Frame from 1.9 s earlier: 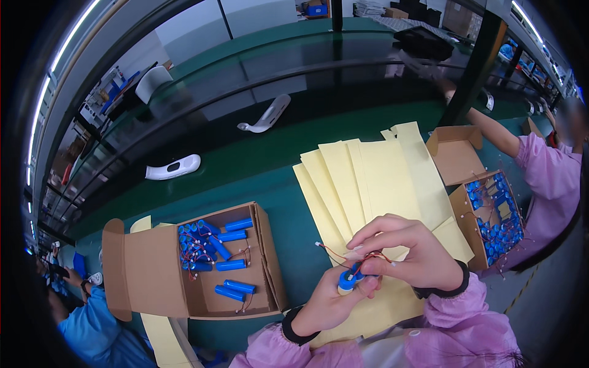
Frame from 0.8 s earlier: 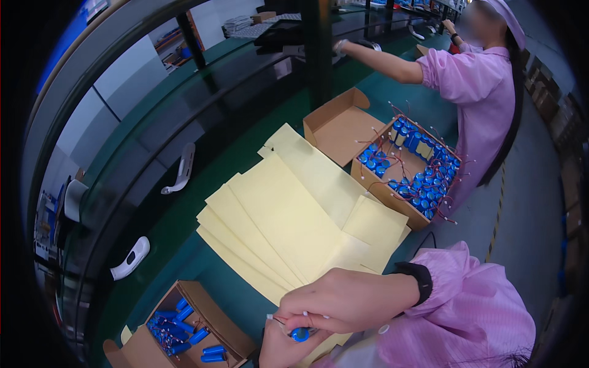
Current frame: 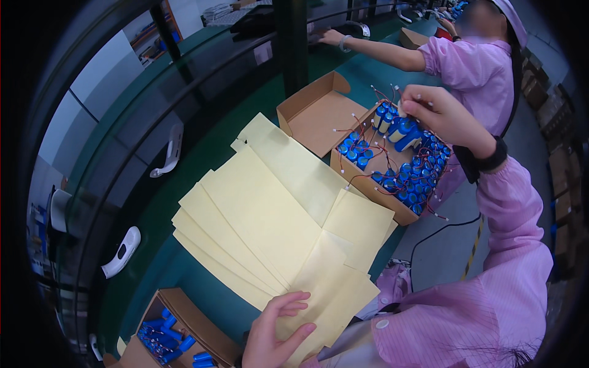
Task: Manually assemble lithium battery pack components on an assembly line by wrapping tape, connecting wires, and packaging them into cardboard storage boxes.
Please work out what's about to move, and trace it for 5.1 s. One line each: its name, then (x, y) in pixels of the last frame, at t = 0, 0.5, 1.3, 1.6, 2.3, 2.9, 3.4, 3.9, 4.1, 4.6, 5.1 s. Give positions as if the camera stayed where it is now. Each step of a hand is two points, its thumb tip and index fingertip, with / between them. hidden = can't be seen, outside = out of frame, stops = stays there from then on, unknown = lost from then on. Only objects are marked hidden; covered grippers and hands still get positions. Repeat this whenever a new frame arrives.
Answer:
bunch of taped blue batteries: (405, 134) (379, 128) (372, 127) (369, 126) (369, 126) (369, 126) (369, 126) (369, 126) (369, 126) hidden hidden
left hand: (313, 325)/(300, 292) (309, 319)/(295, 286) (319, 320)/(315, 299) (318, 319)/(316, 299) (316, 317)/(314, 299) (313, 316)/(311, 298) (314, 318)/(312, 301) outside/(406, 365) outside outside outside
right hand: (404, 103)/(410, 113) (370, 114)/(377, 119) (366, 112)/(362, 104) (366, 110)/(358, 92) (343, 125)/(346, 118) (360, 105)/(363, 98) (360, 105)/(363, 97) (363, 102)/(367, 95) (362, 99)/(366, 93) (348, 69)/(353, 78) (228, 303)/(226, 281)

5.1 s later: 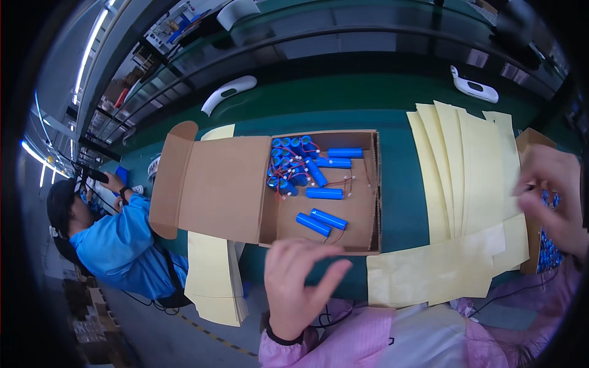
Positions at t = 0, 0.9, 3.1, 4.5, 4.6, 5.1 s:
blue battery with wire lead: (324, 193) (324, 193) (346, 181) (341, 188) (340, 188) (337, 185)
left hand: (347, 265)/(338, 256) (333, 250)/(322, 232) (330, 249)/(319, 233) (330, 248)/(320, 240) (330, 248)/(320, 241) unknown
right hand: (521, 196)/(524, 184) (372, 171)/(385, 167) (380, 190)/(363, 154) (370, 180)/(370, 171) (371, 180)/(371, 171) (364, 198)/(383, 174)

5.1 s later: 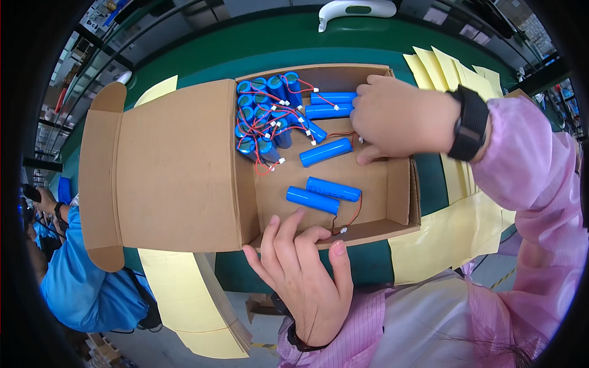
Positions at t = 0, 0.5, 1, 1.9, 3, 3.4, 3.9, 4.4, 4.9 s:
blue battery with wire lead: (329, 111) (325, 108) (362, 78) (419, 122) stops
blue battery with wire lead: (311, 128) (311, 128) (311, 128) (311, 128) (458, 186) (436, 149) stops
blue battery with wire lead: (326, 152) (326, 152) (326, 152) (326, 152) (477, 208) (450, 159) stops
blue battery with wire lead: (333, 98) (333, 98) (333, 98) (333, 98) (333, 98) (333, 98) (320, 101) (458, 213) (442, 184)
right hand: (362, 163)/(381, 132) (368, 123)/(377, 118) (417, 73)/(431, 88) (416, 98)/(433, 74) (479, 187)/(488, 183) (434, 118)/(424, 97) (352, 128)/(353, 121) (475, 188)/(490, 170) (408, 164)/(405, 158)

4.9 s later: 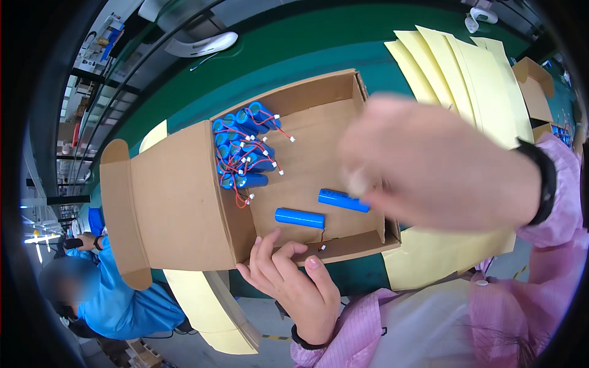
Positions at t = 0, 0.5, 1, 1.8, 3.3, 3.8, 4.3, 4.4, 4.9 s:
blue battery with wire lead: (423, 194) (416, 169) stops
blue battery with wire lead: (344, 201) (312, 186) (319, 192) (493, 191) (459, 154) (459, 154) (478, 158) (479, 159) (476, 164)
blue battery with wire lead: (300, 218) (300, 218) (286, 217) (465, 169) (423, 156) stops
pale yellow tape piece: hidden hidden hidden hidden (573, 167) (533, 151) (507, 159) stops
left hand: (311, 254)/(301, 250) (310, 253)/(308, 249) (309, 254)/(308, 251) (287, 289)/(269, 296) (471, 178)/(459, 176) (468, 159)/(453, 160) (486, 163)/(466, 147) (487, 163)/(465, 147) (482, 173)/(462, 148)
right hand: (378, 179)/(370, 176) (355, 217)/(361, 211) (326, 257)/(339, 245) (508, 180)/(522, 177) unknown

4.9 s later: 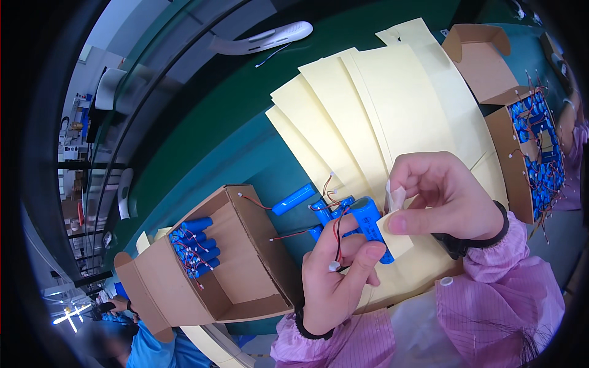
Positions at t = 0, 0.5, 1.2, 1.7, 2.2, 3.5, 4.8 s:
blue battery with wire lead: (373, 230) (370, 222) (405, 242) (470, 269) (467, 279) (315, 240) (343, 242)
blue battery with wire lead: (347, 203) (347, 203) (347, 203) (347, 203) (347, 203) (360, 228) (364, 268)
pale yellow tape piece: (397, 236) (377, 228) hidden hidden hidden (321, 253) hidden
pale yellow tape piece: hidden hidden hidden hidden (523, 182) (384, 229) hidden
left hand: (376, 243)/(360, 212) (363, 224)/(369, 195) (414, 256)/(414, 247) (456, 286)/(462, 264) (457, 289)/(467, 267) (363, 239)/(329, 230) (369, 248)/(372, 215)
right hand: (389, 228)/(392, 208) (380, 250)/(401, 170) (482, 241)/(479, 227) (475, 236)/(478, 231) (524, 183)/(526, 176) (381, 225)/(396, 204) (401, 259)/(409, 219)

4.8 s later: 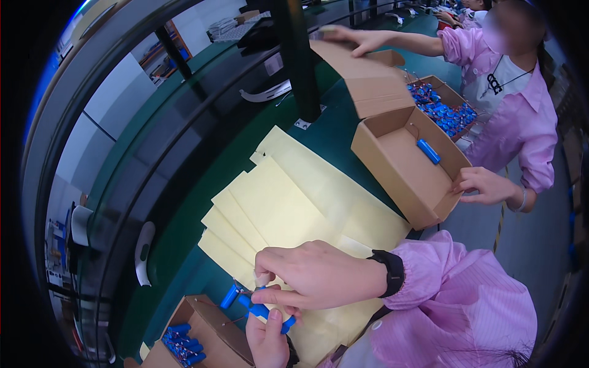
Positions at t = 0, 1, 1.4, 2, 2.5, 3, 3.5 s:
blue battery with wire lead: (261, 311) (272, 340) (293, 332) (384, 222) (367, 166) (361, 167) (366, 166)
blue battery with wire lead: (286, 324) (285, 332) (304, 329) (396, 214) (377, 167) (369, 172) (375, 168)
left hand: (279, 310)/(277, 289) (302, 327)/(297, 324) (320, 320)/(314, 311) (338, 334)/(324, 303) (339, 331)/(333, 309) (342, 330)/(338, 308) (342, 328)/(338, 307)
right hand: (260, 304)/(272, 282) (274, 321)/(281, 313) (285, 328)/(288, 318) (391, 198)/(387, 196) (370, 145)/(375, 154) (365, 152)/(366, 160) (360, 183)/(371, 181)

